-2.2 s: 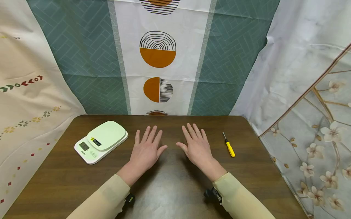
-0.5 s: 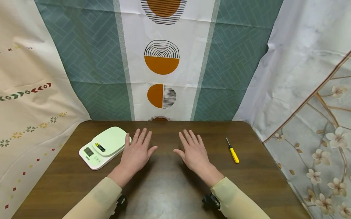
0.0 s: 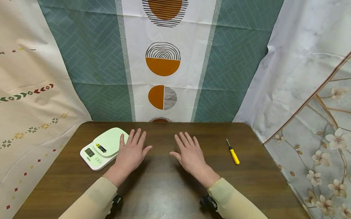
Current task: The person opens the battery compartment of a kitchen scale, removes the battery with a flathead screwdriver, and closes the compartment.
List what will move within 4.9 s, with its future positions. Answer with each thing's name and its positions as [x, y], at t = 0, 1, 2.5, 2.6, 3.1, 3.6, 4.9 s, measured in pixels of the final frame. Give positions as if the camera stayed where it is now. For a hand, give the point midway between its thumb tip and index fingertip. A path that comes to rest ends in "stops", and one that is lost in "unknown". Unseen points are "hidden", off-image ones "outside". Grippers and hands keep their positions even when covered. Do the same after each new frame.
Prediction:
pale green kitchen scale: [107, 148] [107, 148] [107, 148] [107, 148] [107, 148] [107, 148] [114, 151]
left hand: [145, 140] [131, 136] [111, 135] [109, 135] [103, 134] [99, 137] [106, 140]
right hand: [171, 145] [160, 148] [145, 153] [144, 154] [141, 155] [137, 158] [139, 158]

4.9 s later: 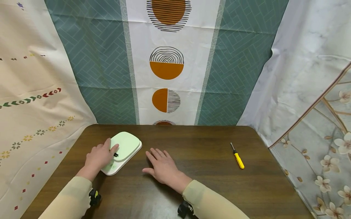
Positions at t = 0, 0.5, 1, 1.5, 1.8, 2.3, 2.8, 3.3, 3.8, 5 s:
pale green kitchen scale: [118, 153] [129, 154] [138, 155] [142, 157] [144, 157] [147, 158] [154, 159] [160, 159] [167, 160] [177, 161]
left hand: [111, 143] [120, 144] [129, 146] [134, 147] [135, 147] [139, 148] [145, 150] [152, 150] [160, 151] [165, 152]
right hand: [143, 161] [145, 162] [150, 160] [151, 158] [152, 157] [154, 156] [162, 156] [168, 156] [175, 157] [185, 156]

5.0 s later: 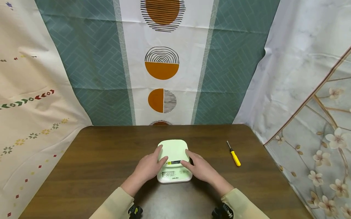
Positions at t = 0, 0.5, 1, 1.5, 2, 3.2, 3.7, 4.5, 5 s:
pale green kitchen scale: [174, 161] [174, 160] [175, 157] [175, 151] [176, 143] [177, 138] [177, 141] [177, 145] [176, 147]
left hand: [162, 152] [164, 152] [164, 149] [162, 143] [161, 137] [162, 137] [162, 142] [162, 149] [162, 153]
right hand: [182, 156] [182, 152] [185, 149] [188, 143] [190, 139] [190, 136] [190, 140] [190, 144] [189, 148]

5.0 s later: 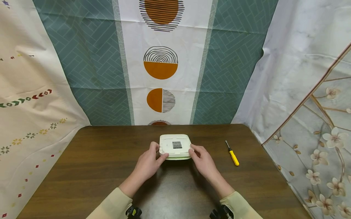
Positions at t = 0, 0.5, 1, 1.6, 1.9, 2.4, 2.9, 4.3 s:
small white battery cover: [168, 146] [168, 149] [168, 152] [168, 153] [168, 153] [170, 154] [172, 154] [177, 156]
left hand: [161, 153] [162, 157] [164, 160] [162, 151] [163, 149] [162, 152] [163, 156] [166, 166]
right hand: [188, 148] [186, 152] [185, 154] [179, 162] [178, 169] [182, 168] [185, 165] [189, 157]

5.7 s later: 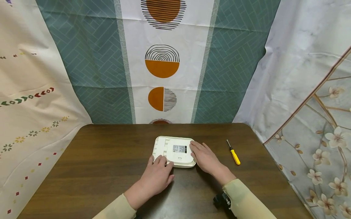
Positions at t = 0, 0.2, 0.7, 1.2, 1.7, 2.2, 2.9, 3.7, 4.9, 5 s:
left hand: [171, 172] [171, 173] [172, 174] [169, 166] [162, 152] stops
right hand: [189, 151] [189, 150] [188, 150] [188, 150] [181, 153] [178, 155] [178, 156] [180, 159] [179, 156] [179, 156]

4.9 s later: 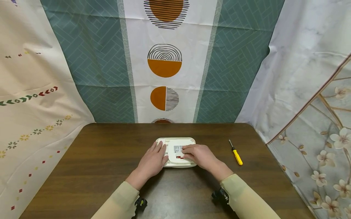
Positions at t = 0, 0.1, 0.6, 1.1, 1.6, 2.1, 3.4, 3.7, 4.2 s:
small white battery cover: [180, 155] [180, 154] [180, 155] [178, 156] [178, 156] [178, 156] [193, 148] [200, 144] [207, 143]
right hand: [181, 155] [181, 155] [180, 157] [179, 159] [179, 159] [179, 158] [194, 150] [201, 148] [209, 146]

